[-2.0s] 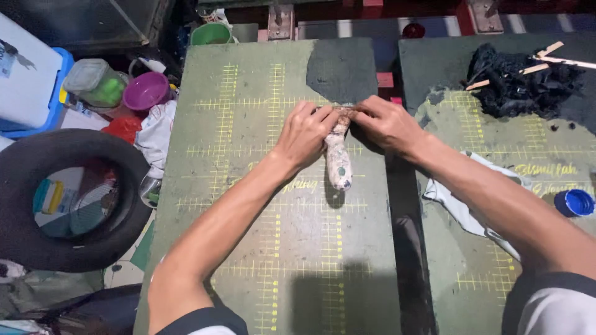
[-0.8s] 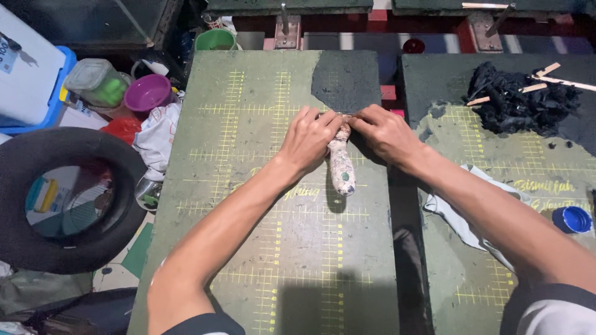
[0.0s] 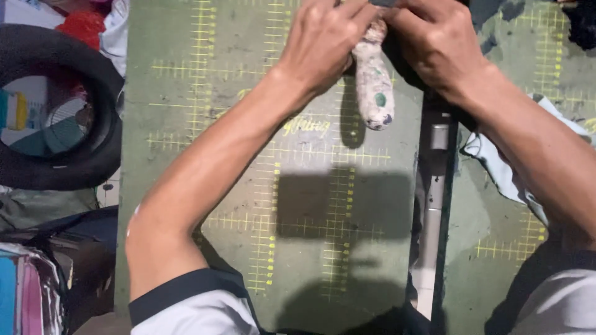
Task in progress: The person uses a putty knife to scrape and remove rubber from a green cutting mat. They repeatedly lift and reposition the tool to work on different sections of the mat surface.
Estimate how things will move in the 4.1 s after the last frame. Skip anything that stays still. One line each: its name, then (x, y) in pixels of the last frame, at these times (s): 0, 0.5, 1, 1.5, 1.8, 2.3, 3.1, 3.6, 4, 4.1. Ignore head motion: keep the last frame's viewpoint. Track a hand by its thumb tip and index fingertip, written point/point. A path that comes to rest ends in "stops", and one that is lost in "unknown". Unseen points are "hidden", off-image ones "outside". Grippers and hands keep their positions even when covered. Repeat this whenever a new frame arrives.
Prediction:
putty knife with paint-speckled handle: (372, 65) (361, 71) (357, 70) (351, 74) (356, 70) (352, 67) (356, 67) (353, 68) (360, 61) (359, 63)
left hand: (349, 24)/(368, 9) (318, 42)/(365, 12) unknown

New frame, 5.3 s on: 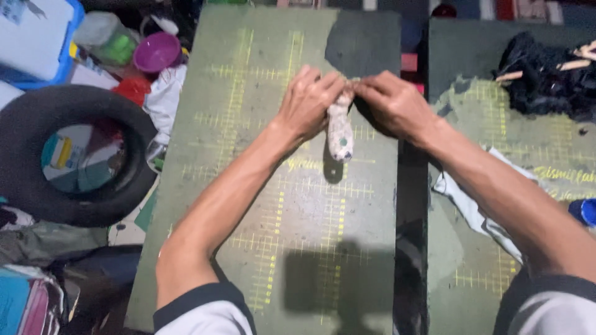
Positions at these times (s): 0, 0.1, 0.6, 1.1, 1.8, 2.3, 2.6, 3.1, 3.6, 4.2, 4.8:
putty knife with paint-speckled handle: (339, 119) (338, 118) (337, 118) (339, 109) (333, 117) (331, 113) (335, 115) (334, 105) (381, 119) (448, 135) (424, 168)
left hand: (341, 94)/(339, 90) (334, 92)/(337, 95) (335, 87)/(338, 89) (334, 87)/(336, 80) (320, 86)/(334, 84) (315, 82)/(332, 84) (322, 79)/(336, 82) (340, 84)/(342, 77) (361, 110)/(386, 97) (376, 106)/(376, 95) (376, 113)/(385, 95)
right hand: (368, 91)/(357, 86) (367, 93)/(358, 94) (366, 92)/(359, 91) (365, 89)/(359, 77) (362, 92)/(357, 83) (362, 92)/(355, 80) (363, 93)/(372, 82) (408, 57)/(406, 53) (391, 105)/(395, 97) (415, 108)/(409, 94) (415, 131)/(405, 122)

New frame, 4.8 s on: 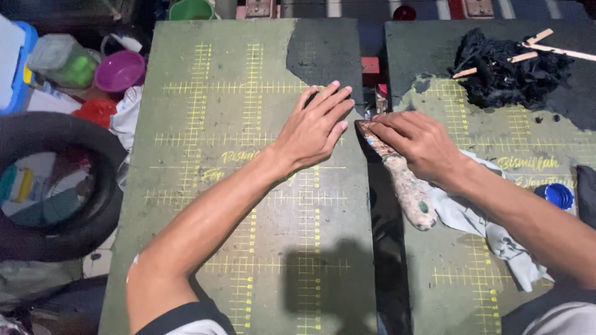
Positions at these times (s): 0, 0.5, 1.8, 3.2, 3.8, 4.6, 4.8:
putty knife with paint-speckled handle: (397, 171) (368, 160) (380, 147) (374, 139) (374, 138) (370, 135) (365, 133)
left hand: (346, 122)/(352, 103) (348, 127)/(354, 103) (346, 122)/(346, 85) (338, 117)/(333, 81) stops
right hand: (384, 136)/(374, 128) (377, 125)/(366, 120) (380, 112)/(361, 102) (372, 106)/(354, 98) (365, 108)/(355, 99) (361, 104)/(354, 93) (363, 102)/(358, 91)

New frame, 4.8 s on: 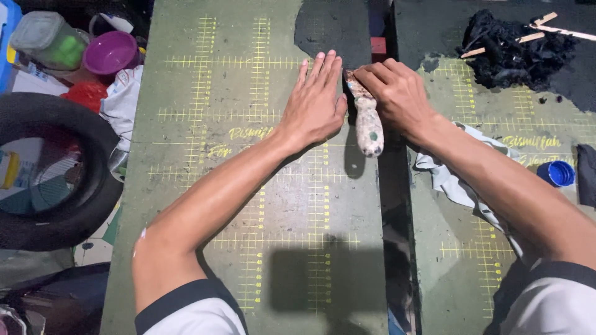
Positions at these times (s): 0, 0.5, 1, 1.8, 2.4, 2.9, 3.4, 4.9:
putty knife with paint-speckled handle: (366, 112) (369, 114) (367, 116) (365, 114) (367, 104) (348, 106) (348, 106) (348, 100)
left hand: (342, 97)/(338, 57) (342, 98)/(332, 53) (340, 94)/(326, 53) (339, 95)/(327, 57) (339, 94)/(328, 53) (342, 93)/(324, 56) (347, 95)/(324, 57) (306, 76)/(304, 32)
right hand: (365, 80)/(361, 68) (364, 83)/(359, 73) (354, 85)/(349, 72) (351, 82)/(348, 72) (355, 82)/(352, 68) (359, 73)/(351, 65) (354, 75)/(347, 69) (352, 74)/(345, 60)

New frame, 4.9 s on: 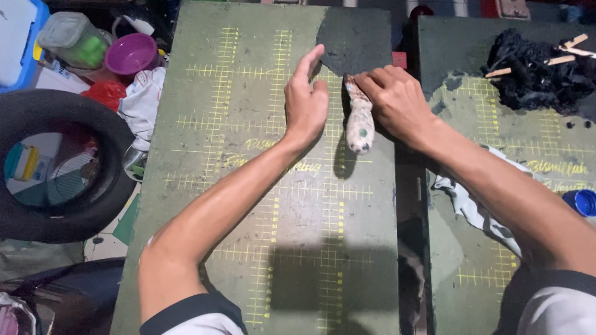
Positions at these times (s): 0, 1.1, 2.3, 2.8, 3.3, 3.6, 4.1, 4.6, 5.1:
putty knife with paint-speckled handle: (359, 113) (339, 93) hidden (375, 113) (367, 110) (364, 110) stops
left hand: (320, 89)/(320, 46) (371, 100)/(355, 63) (332, 112)/(331, 99) (366, 168)/(361, 145) (359, 158)/(360, 143) (362, 158)/(359, 142) (363, 157)/(358, 145) stops
right hand: (365, 88)/(359, 75) (343, 99)/(353, 61) unknown

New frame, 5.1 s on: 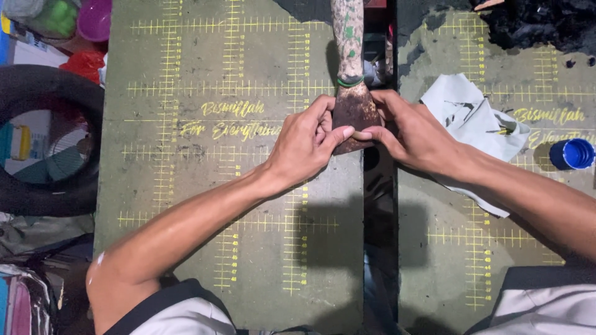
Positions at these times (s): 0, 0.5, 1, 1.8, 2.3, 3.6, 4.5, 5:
left hand: (348, 130)/(342, 114) (348, 130)/(341, 116) (348, 131)/(340, 117) (349, 134)/(338, 120) (350, 134)/(337, 121) (350, 139)/(336, 126) stops

